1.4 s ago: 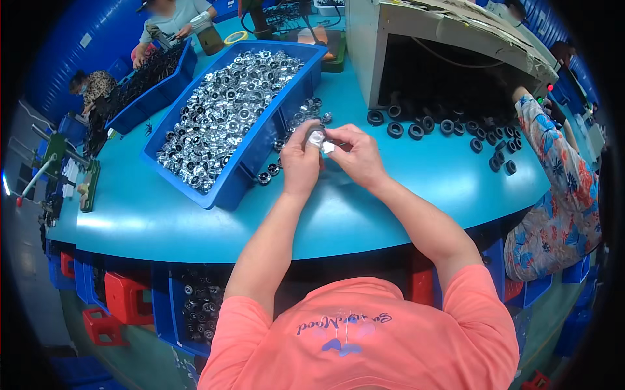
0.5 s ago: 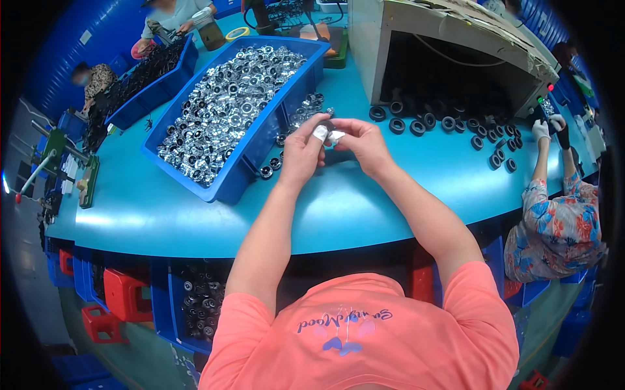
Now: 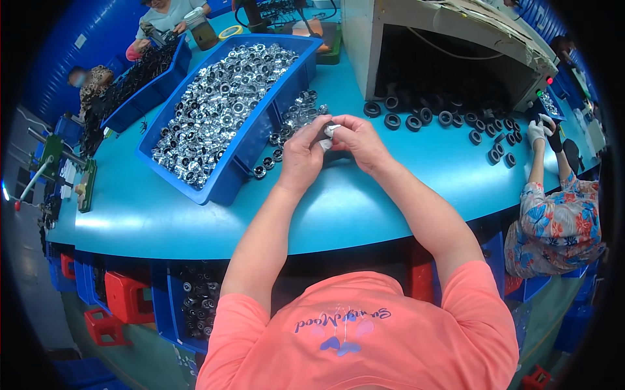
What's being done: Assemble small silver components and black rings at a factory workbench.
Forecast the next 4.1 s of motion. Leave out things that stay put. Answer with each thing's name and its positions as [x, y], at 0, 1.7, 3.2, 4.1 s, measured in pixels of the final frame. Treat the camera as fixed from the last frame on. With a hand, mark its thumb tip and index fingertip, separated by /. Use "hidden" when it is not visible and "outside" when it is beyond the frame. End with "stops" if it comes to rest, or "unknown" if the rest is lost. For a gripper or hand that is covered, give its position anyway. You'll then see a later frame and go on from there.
black rubber ring: [372, 109] [307, 136] [305, 140] [313, 142]
silver hub component: hidden [329, 123] [319, 139] [321, 143]
left hand: [326, 140]/[328, 114] [287, 126]/[309, 119] [289, 133]/[304, 124] [316, 140]/[318, 128]
right hand: [330, 131]/[324, 124] [327, 135]/[319, 113] [321, 150]/[318, 132] [325, 147]/[320, 135]

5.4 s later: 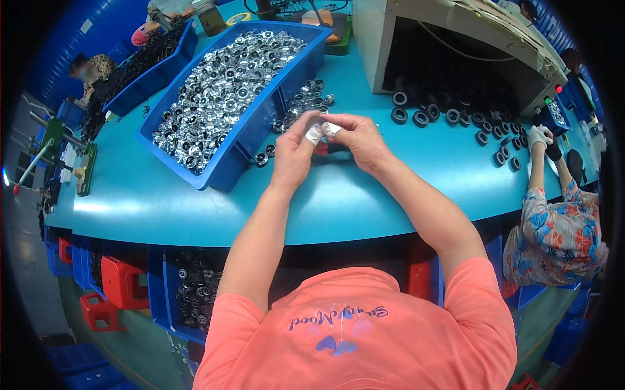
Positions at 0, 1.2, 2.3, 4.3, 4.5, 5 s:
black rubber ring: [317, 126] [326, 128] [324, 126] [329, 131] [327, 133] [318, 129]
left hand: [319, 129]/[322, 113] [324, 144]/[323, 116] [323, 145]/[319, 119] [330, 146]/[326, 120] [333, 143]/[332, 120] [318, 133]/[321, 119]
right hand: [325, 132]/[319, 120] [324, 129]/[322, 121] [317, 130]/[325, 124] [330, 138]/[330, 126] [335, 134]/[329, 127] [329, 132]/[322, 123]

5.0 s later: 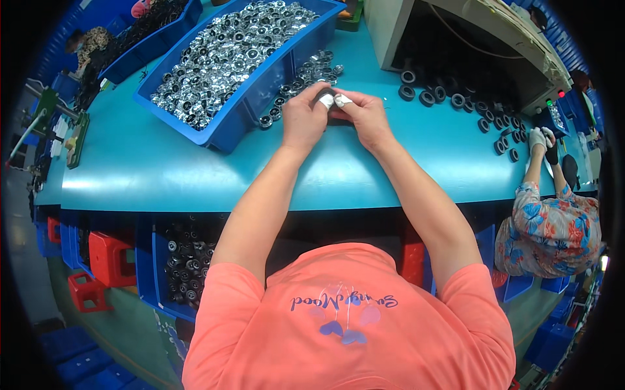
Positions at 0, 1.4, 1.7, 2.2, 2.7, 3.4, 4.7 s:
black rubber ring: [406, 93] [406, 93] [406, 93] [406, 93] [406, 93] [406, 93] [386, 87]
left hand: [325, 99]/[328, 86] [329, 100]/[330, 84] [327, 101]/[329, 85] [337, 112]/[334, 82] [341, 111]/[335, 86] [350, 114]/[335, 93] [244, 211]/[251, 191]
right hand: [337, 99]/[329, 90] [337, 99]/[330, 88] [336, 102]/[331, 88] [337, 100]/[330, 92] [344, 93]/[334, 90] [344, 94]/[335, 92] [387, 101]/[394, 83]

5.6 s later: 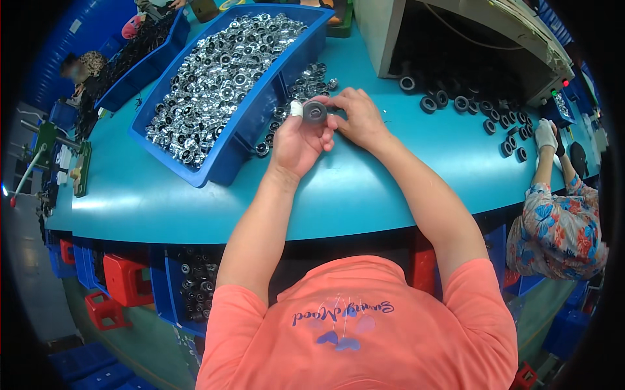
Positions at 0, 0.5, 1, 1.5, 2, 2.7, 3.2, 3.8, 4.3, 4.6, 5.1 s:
silver hub component: hidden hidden [334, 101] [327, 110] [323, 111] [322, 111] [321, 112] [311, 114] [317, 113] [310, 113] [310, 112]
left hand: [300, 109]/[326, 101] [297, 108]/[325, 103] [288, 108]/[309, 99] [306, 110]/[310, 95] [311, 111]/[311, 95] [328, 121]/[310, 105] [315, 110]/[312, 98] [314, 111]/[316, 101] [319, 113]/[321, 100] [316, 113]/[315, 101] [313, 110]/[313, 98]
right hand: [331, 121]/[326, 103] [324, 125]/[320, 111] [338, 111]/[334, 94] [334, 117]/[328, 100] [329, 120]/[323, 103] [326, 123]/[316, 110] [327, 117]/[322, 106] [329, 108]/[323, 100] [325, 118]/[322, 113] stops

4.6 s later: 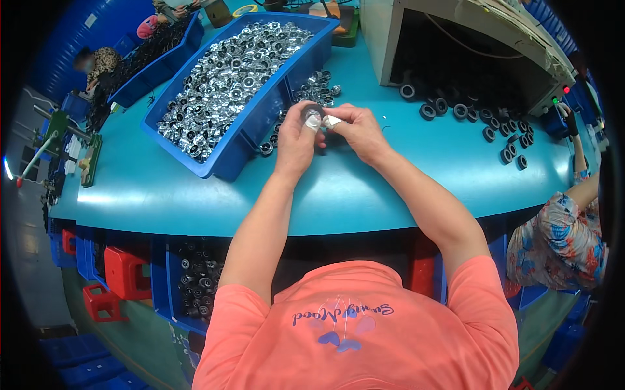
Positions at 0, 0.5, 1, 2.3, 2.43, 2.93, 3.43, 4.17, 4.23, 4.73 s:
black rubber ring: [312, 114] [311, 113] [307, 115] [188, 276] hidden hidden hidden hidden hidden hidden
black rubber ring: [407, 92] [407, 92] [407, 92] [407, 92] [409, 91] [335, 108] [315, 109] [306, 109] stops
silver hub component: hidden hidden hidden hidden hidden hidden hidden [338, 93] [335, 93] [316, 110]
left hand: [318, 116]/[317, 105] [315, 113]/[315, 101] [309, 115]/[310, 103] [200, 279]/[185, 260] [200, 281]/[185, 258] [336, 118]/[331, 91] [328, 122]/[317, 95] [286, 101]/[313, 102] [286, 102]/[313, 103] [292, 102]/[315, 108]
right hand: [325, 121]/[320, 112] [323, 121]/[319, 109] [321, 126]/[316, 110] [409, 100]/[407, 84] [412, 100]/[410, 83] [346, 131]/[335, 96] [341, 108]/[334, 86] [341, 97]/[333, 85] [339, 98]/[330, 86] [322, 112]/[315, 99]

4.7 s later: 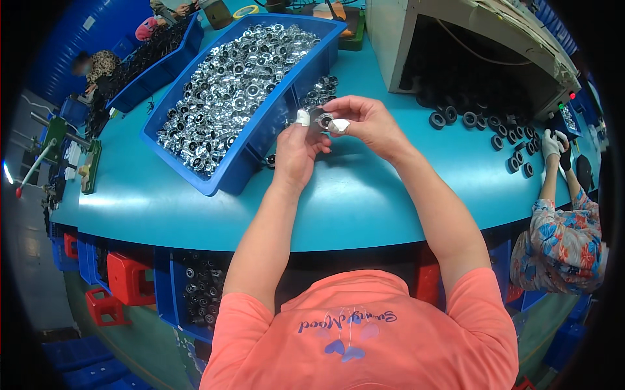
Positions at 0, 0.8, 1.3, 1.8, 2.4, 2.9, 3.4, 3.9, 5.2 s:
black rubber ring: [315, 120] [317, 119] [309, 122] [316, 116] [323, 121] [326, 123] [323, 129] [329, 125] [344, 114]
silver hub component: [325, 122] [322, 121] [310, 124] [317, 116] [325, 121] [326, 124] [324, 130] [329, 125] [346, 115]
left hand: [300, 113]/[323, 118] [319, 119]/[326, 111] [314, 121]/[315, 113] [326, 129]/[313, 101] [330, 134]/[324, 105] [337, 137]/[328, 111] [318, 125]/[327, 115] [317, 122]/[328, 113] [356, 130]/[345, 98]
right hand: [332, 125]/[324, 110] [329, 124]/[325, 116] [325, 125]/[317, 119] [331, 116]/[321, 108] [329, 124]/[323, 113] [336, 132]/[327, 125] [332, 138]/[324, 128] [333, 130]/[326, 111] [351, 110]/[345, 98]

